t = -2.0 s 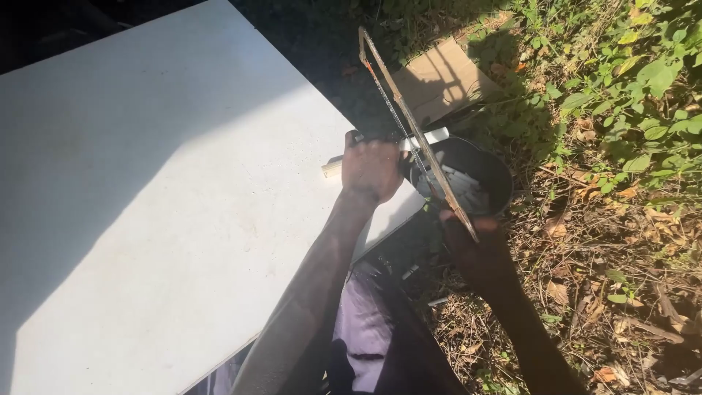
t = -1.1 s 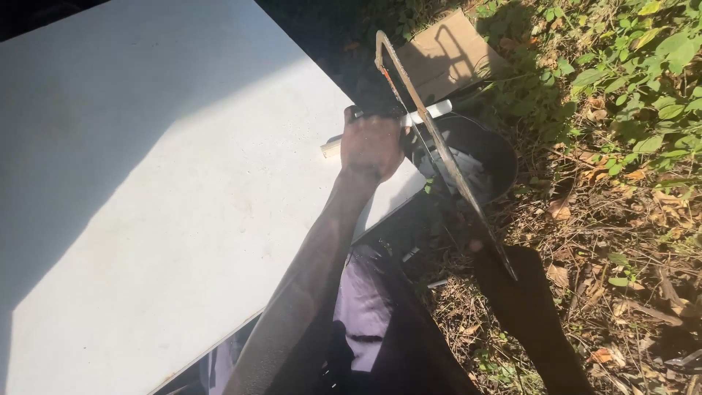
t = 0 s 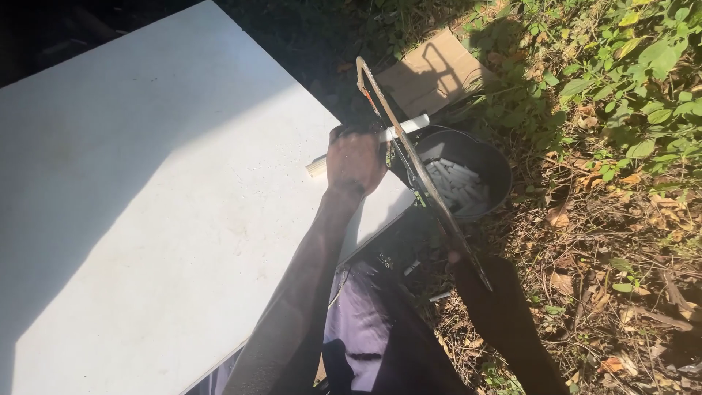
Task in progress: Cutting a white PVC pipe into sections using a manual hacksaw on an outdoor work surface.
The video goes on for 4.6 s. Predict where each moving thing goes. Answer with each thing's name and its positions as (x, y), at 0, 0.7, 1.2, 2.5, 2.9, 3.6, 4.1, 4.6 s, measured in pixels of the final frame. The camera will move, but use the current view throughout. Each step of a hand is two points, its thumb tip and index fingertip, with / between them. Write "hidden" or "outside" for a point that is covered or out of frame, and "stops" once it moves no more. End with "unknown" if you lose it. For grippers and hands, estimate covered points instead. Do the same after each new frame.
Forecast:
rusty hacksaw: (420, 179) (419, 184) (412, 171) (417, 154) (418, 161) (406, 155) (413, 139) (344, 158)
white PVC pipe: (367, 145) (360, 138) (356, 135) (361, 138) (359, 134) (363, 140) (329, 143) (206, 104)
short white PVC pipe piece: hidden hidden hidden hidden hidden hidden (374, 132) (233, 94)
left hand: (386, 148)/(378, 161) (382, 139)/(363, 159) (382, 136)/(364, 153) (381, 141)/(374, 128) (372, 146)/(370, 137) (372, 145)/(369, 144) (357, 136)/(356, 129) (217, 84)/(222, 98)
right hand: (454, 260)/(482, 299) (459, 283)/(454, 267) (448, 269)/(438, 256) (453, 256)/(451, 232) (440, 236)/(452, 277) (426, 224)/(433, 263) (444, 238)/(429, 219) (356, 224)/(382, 218)

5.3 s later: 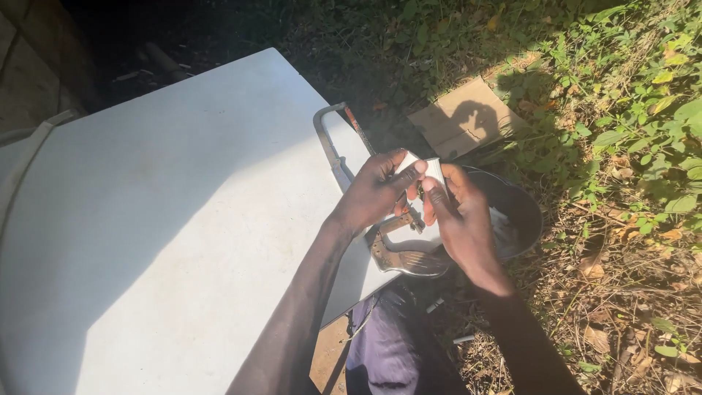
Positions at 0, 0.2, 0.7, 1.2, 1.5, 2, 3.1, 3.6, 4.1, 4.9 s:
rusty hacksaw: (367, 187) (367, 187) (367, 187) (367, 187) (367, 187) (362, 214) (486, 195) (439, 204) (432, 203) (429, 208)
white PVC pipe: (401, 172) (394, 204) (389, 181) (395, 179) (408, 190) (349, 164) (422, 195) (420, 197) (411, 197) (417, 198)
short white PVC pipe piece: (435, 178) (449, 194) (483, 337) hidden hidden hidden hidden hidden hidden hidden
left hand: (426, 168)/(428, 180) (433, 171)/(435, 196) (390, 162)/(419, 159) (396, 199)/(403, 162) (402, 203)/(403, 184) (339, 176)/(340, 163) (409, 202)/(408, 198) (392, 199)/(403, 204) (377, 172)/(384, 175) (402, 200)/(405, 195)
right hand: (425, 184)/(422, 175) (454, 186)/(432, 191) (492, 316)/(488, 318) (538, 257)/(532, 247) (517, 280)/(507, 273) (375, 296)/(361, 272) (514, 298)/(510, 342) (466, 288)/(471, 319) (476, 291)/(465, 281) (469, 300)/(459, 284)

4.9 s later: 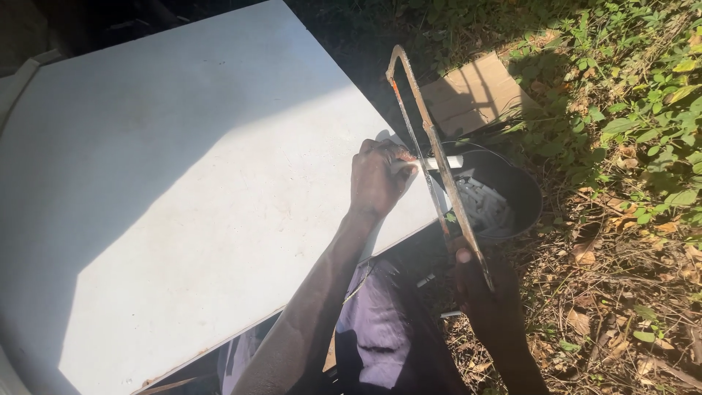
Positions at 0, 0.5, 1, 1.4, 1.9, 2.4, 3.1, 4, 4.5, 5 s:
white PVC pipe: (426, 165) (423, 162) (420, 165) (423, 161) (424, 161) (422, 158) (414, 162) (412, 153) (413, 144) (400, 146)
left hand: (410, 166)/(413, 160) (409, 170)/(410, 156) (407, 188)/(404, 153) (409, 165)/(411, 170) (408, 166)/(413, 157) (425, 173)/(405, 156) (409, 173)/(391, 172) (409, 163)/(378, 171) (406, 154)/(379, 169) (397, 153)/(393, 143)
right hand: (469, 270)/(462, 252) (473, 268)/(464, 257) (475, 269)/(463, 257) (467, 269)/(455, 255) (462, 261)/(464, 283) (469, 259)/(474, 298) (473, 270)/(469, 258) (482, 279)/(462, 261) (471, 216)/(474, 265) (484, 244)/(487, 293)

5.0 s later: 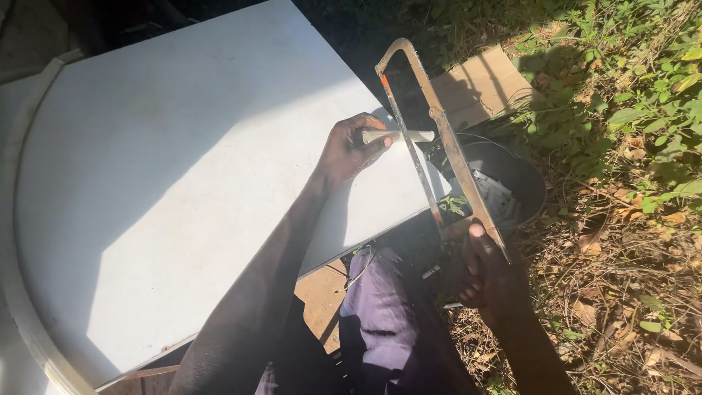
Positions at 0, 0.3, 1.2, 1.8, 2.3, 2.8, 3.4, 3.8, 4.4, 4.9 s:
rusty hacksaw: (442, 156) (445, 157) (433, 164) (431, 171) (427, 158) (430, 132) (439, 153) (436, 142) (436, 168) (424, 126)
white PVC pipe: (397, 136) (401, 135) (400, 140) (399, 139) (396, 133) (403, 140) (408, 143) (410, 146) (407, 141) (403, 137)
left hand: (395, 143)/(391, 134) (386, 102)/(373, 131) (352, 111)/(367, 135) (352, 111)/(363, 131) (357, 111)/(364, 130) (367, 104)/(377, 131) (372, 101)/(383, 128) (371, 101)/(381, 128) (366, 113)/(375, 133) (353, 106)/(378, 132)
right hand: (476, 227)/(478, 274) (480, 224)/(478, 270) (455, 233)/(458, 279) (447, 239)/(453, 287) (446, 227)/(444, 277) (453, 195)/(448, 236) (453, 213)/(444, 261) (444, 192)/(437, 231) (451, 237)/(447, 241) (435, 175)/(432, 219)

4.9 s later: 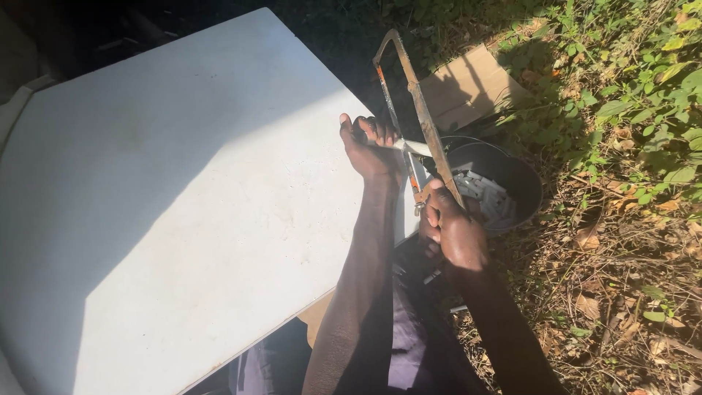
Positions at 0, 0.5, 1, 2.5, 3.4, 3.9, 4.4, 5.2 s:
rusty hacksaw: (419, 132) (430, 163) (400, 152) (382, 150) (376, 185) (360, 168) (355, 174) (362, 173)
white PVC pipe: (398, 144) (396, 141) (377, 141) (366, 149) (342, 147) (327, 140) (330, 153) (329, 150)
left hand: (343, 115)/(371, 140) (342, 117)/(359, 142) (316, 120)/(345, 141) (307, 124)/(329, 151) (281, 136)/(302, 154) (271, 134)/(292, 157) (268, 132)/(292, 159) (270, 137)/(293, 162)
right hand: (434, 181)/(434, 227) (446, 237)/(443, 285) (422, 212)/(425, 255) (401, 207)/(411, 254) (410, 257)/(416, 273) (390, 232)/(394, 277) (385, 231)/(402, 275) (395, 214)/(395, 235)

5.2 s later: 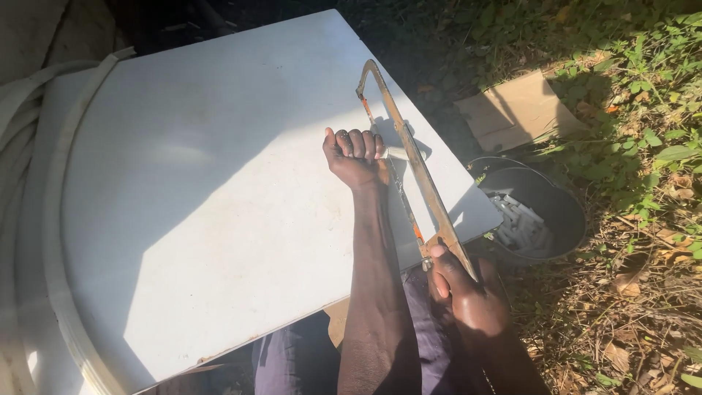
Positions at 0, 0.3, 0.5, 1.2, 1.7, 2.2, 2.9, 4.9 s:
rusty hacksaw: (415, 178) (411, 179) (404, 176) (416, 155) (472, 128) (369, 154) (354, 141) (354, 141)
white PVC pipe: (383, 151) (380, 154) (375, 154) (349, 150) (410, 166) (302, 187) (366, 199) hidden
short white PVC pipe piece: hidden hidden hidden hidden hidden (306, 174) (374, 186) hidden
left hand: (329, 131)/(347, 158) (326, 131)/(346, 157) (324, 133)/(342, 159) (294, 139)/(318, 162) (405, 172)/(416, 161) (280, 164)/(278, 148) (325, 171)/(356, 153) (636, 319)/(610, 274)
right hand: (441, 223)/(437, 244) (430, 243)/(448, 295) (429, 241)/(442, 286) (441, 234)/(449, 284) (479, 202)/(481, 244) (382, 209)/(413, 220) (382, 202)/(395, 175) (510, 214)/(531, 229)

